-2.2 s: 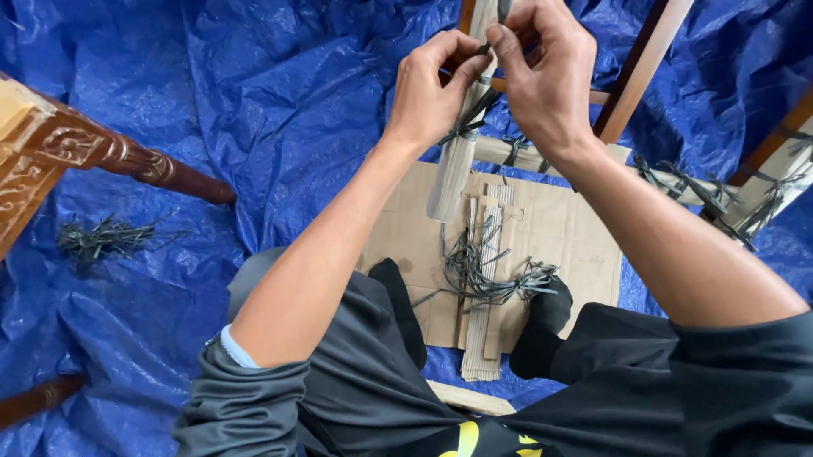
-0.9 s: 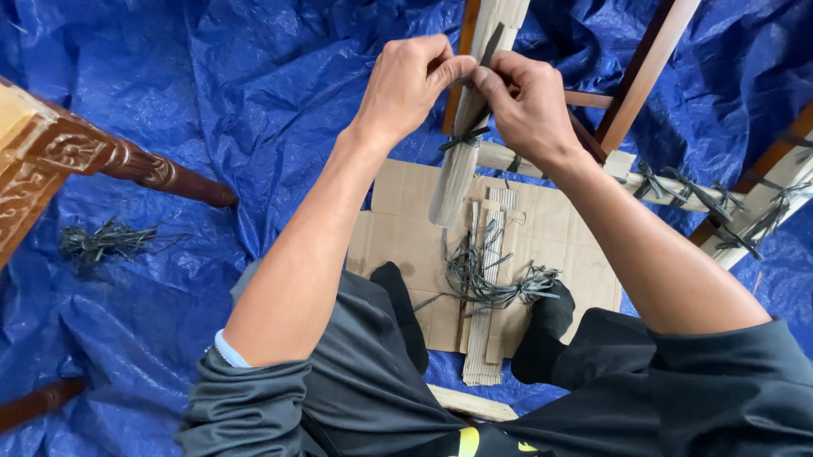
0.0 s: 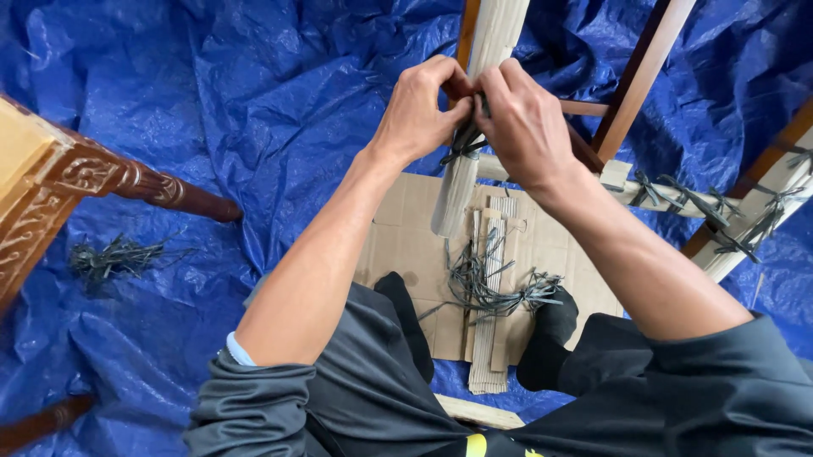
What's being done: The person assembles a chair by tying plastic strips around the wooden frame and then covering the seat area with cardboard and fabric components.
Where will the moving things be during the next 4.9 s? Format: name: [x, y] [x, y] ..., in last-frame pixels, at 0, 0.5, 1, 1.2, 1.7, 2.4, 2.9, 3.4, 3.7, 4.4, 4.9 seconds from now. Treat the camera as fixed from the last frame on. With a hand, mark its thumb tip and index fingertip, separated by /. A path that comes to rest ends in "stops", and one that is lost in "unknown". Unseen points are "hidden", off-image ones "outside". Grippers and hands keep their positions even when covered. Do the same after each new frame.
bundle of dark plastic strips: [495, 289] [495, 289] [495, 289] [495, 289] [495, 289] [460, 276] [482, 206] [498, 194] [500, 234] [491, 221] [491, 221]
dark plastic strip: [475, 99] [474, 87] [471, 87] [479, 91] [527, 40] stops
left hand: [469, 100]/[463, 89] [460, 88]/[471, 74] [453, 79]/[454, 68] [451, 72]/[449, 62] [426, 65]/[430, 44] [370, 59]/[374, 34] [385, 80]/[387, 65] [429, 138]/[427, 138] [354, 183]/[360, 177] [422, 201]/[419, 182] [497, 127]/[504, 127]
right hand: [474, 103]/[481, 88] [476, 89]/[482, 89] [473, 87]/[481, 85] [481, 99]/[495, 99] [450, 225]/[458, 205] [484, 287]/[484, 276] [467, 212]/[475, 205] [493, 187]/[490, 196] [515, 234]/[507, 219] [494, 238]/[494, 227] [531, 79]/[518, 77]

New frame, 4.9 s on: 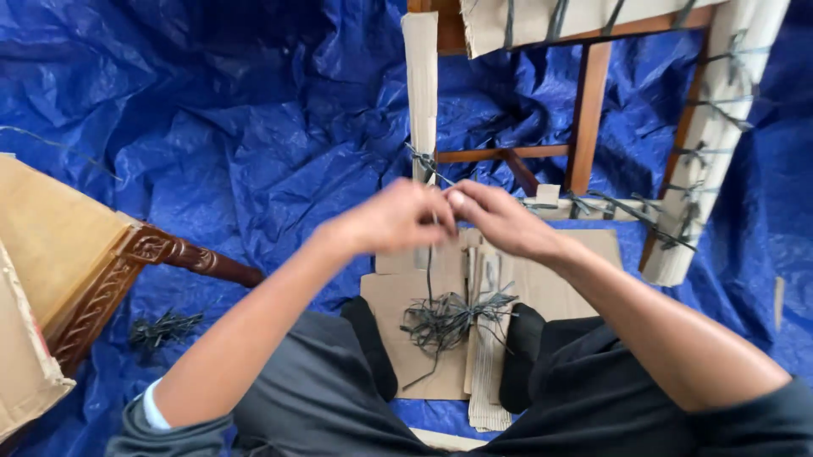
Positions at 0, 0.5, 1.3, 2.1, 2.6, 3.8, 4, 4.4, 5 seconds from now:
dark plastic strip: [432, 241] [456, 121] [400, 103] [411, 123] [433, 137] [420, 134] [414, 136] [418, 137] [428, 123]
left hand: [440, 241]/[448, 240] [399, 118]/[404, 118] [395, 100]/[403, 104] [405, 123]/[397, 120] [435, 139]/[428, 133] [398, 123]/[404, 134] [374, 126]/[379, 127] [369, 122]/[374, 128] [425, 113]/[421, 109]
right hand: [455, 199]/[449, 199] [523, 111]/[516, 109] [465, 106]/[455, 102] [448, 118]/[449, 111] [429, 134]/[426, 126] [439, 149]/[436, 142] [442, 149]/[446, 147] [435, 125]/[441, 125] [424, 127]/[428, 122]

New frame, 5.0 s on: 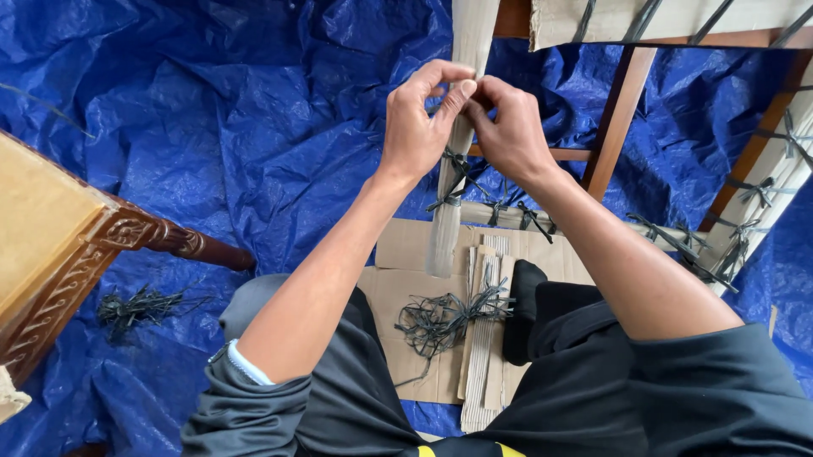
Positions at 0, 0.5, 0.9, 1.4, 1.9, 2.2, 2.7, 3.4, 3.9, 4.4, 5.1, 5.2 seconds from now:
dark plastic strip: [469, 94] [469, 95] [462, 91] [467, 96] [466, 95] [468, 99] [465, 104] [466, 104] [469, 108] [514, 119] stops
left hand: [472, 83]/[466, 78] [454, 105]/[459, 90] [458, 100]/[453, 93] [460, 106]/[455, 99] [460, 107]/[455, 99] [460, 108]/[455, 102] [468, 120]/[455, 115] [466, 122]/[454, 118] [462, 127]/[453, 126] [452, 125]/[445, 114] [470, 118]/[463, 103] [470, 125]/[463, 112]
right hand: [462, 98]/[465, 93] [468, 85]/[472, 86] [467, 89]/[473, 87] [465, 94]/[474, 93] [467, 102]/[469, 93] [473, 104]/[475, 99] [474, 106]/[465, 114] [468, 98]/[468, 106] [474, 100]/[478, 103] [544, 98]/[547, 101] [672, 387]/[668, 381] [649, 388]/[650, 380]

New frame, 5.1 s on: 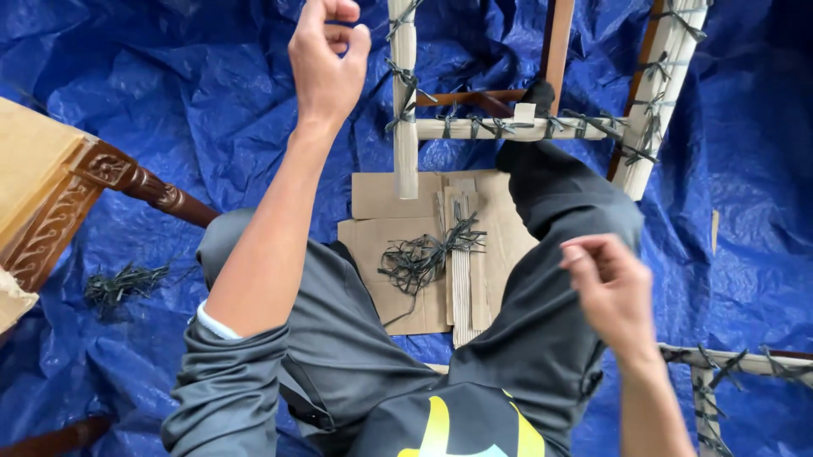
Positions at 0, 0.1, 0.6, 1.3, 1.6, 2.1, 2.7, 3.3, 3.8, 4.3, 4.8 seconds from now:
bundle of dark plastic strips: [427, 255] [427, 255] [427, 255] [427, 255] [427, 255] [406, 292] [457, 203] [464, 172] [450, 250] [380, 194] [380, 194]
dark plastic strip: hidden hidden hidden hidden hidden hidden hidden hidden [400, 125] [392, 113] outside
left hand: [361, 25]/[350, 10] [363, 33]/[352, 19] [392, 56]/[383, 52] [406, 80]/[401, 79] [400, 77]/[398, 76] [378, 118]/[379, 111] [411, 162]/[414, 157] [410, 164]/[403, 159] [374, 113]/[367, 109] [388, 113]/[382, 108] [324, 2]/outside
right hand: [570, 249]/[569, 245] [557, 255]/[559, 249] [558, 277]/[576, 278] [589, 298]/[589, 312] [465, 248]/[466, 248] [409, 282]/[418, 296] [455, 203]/[452, 203] [461, 169]/[456, 169] [456, 238]/[451, 241] [411, 121]/[427, 81] outside

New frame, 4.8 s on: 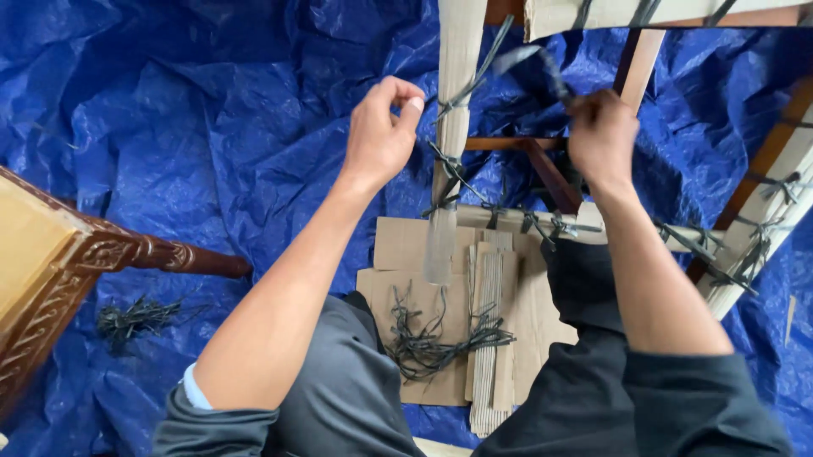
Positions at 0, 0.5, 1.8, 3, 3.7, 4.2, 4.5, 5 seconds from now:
dark plastic strip: [546, 63] [500, 54] [462, 61] [470, 74] [462, 51] [477, 53] [489, 44] [478, 31]
left hand: [421, 102]/[420, 97] [427, 46]/[450, 56] [443, 56]/[438, 55] [460, 75]/[460, 76] [418, 42]/[428, 54] [453, 54]/[456, 52] [482, 48]/[473, 32] [475, 29]/[465, 36]
right hand: [592, 96]/[583, 104] [485, 68]/[475, 59] [547, 64]/[534, 54] [486, 83]/[481, 80] [493, 69]/[500, 70] [481, 32]/[490, 30] [483, 20]/[490, 24] [482, 50]/[486, 37]

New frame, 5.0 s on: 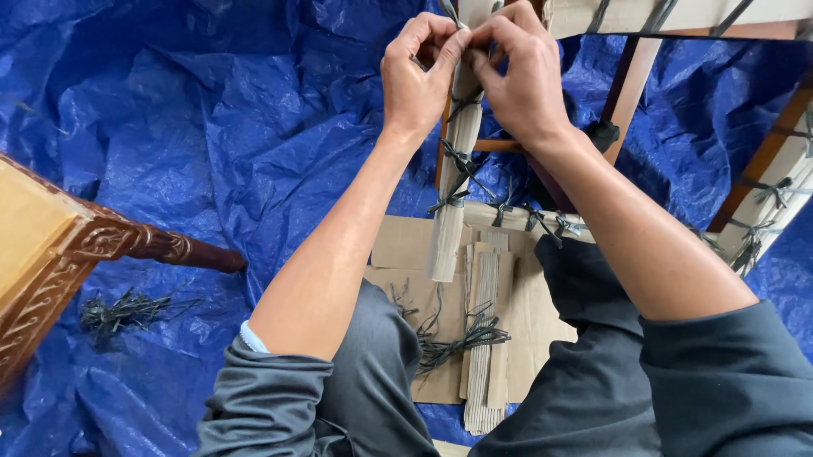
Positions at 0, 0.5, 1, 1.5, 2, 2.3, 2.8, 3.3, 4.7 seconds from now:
bundle of dark plastic strips: [451, 344] [451, 344] [451, 344] [451, 344] [451, 344] [451, 344] [451, 344] [411, 390] [466, 320]
dark plastic strip: [466, 33] [470, 41] [468, 60] [469, 56] [480, 56] [475, 59] [498, 111] hidden hidden
left hand: [465, 29]/[455, 36] [466, 59]/[457, 62] [421, 21]/[441, 20] [468, 61]/[464, 49] [469, 50]/[472, 34] [463, 56]/[459, 51] [444, 88]/[433, 92] [405, 157]/[390, 160] [486, 303]/[484, 312]
right hand: [473, 50]/[477, 38] [480, 42]/[485, 38] [475, 50]/[478, 51] [478, 64]/[484, 54] [487, 57]/[492, 53] [486, 63]/[492, 60] [547, 192]/[552, 194] [420, 400]/[415, 378] [448, 347]/[428, 349]

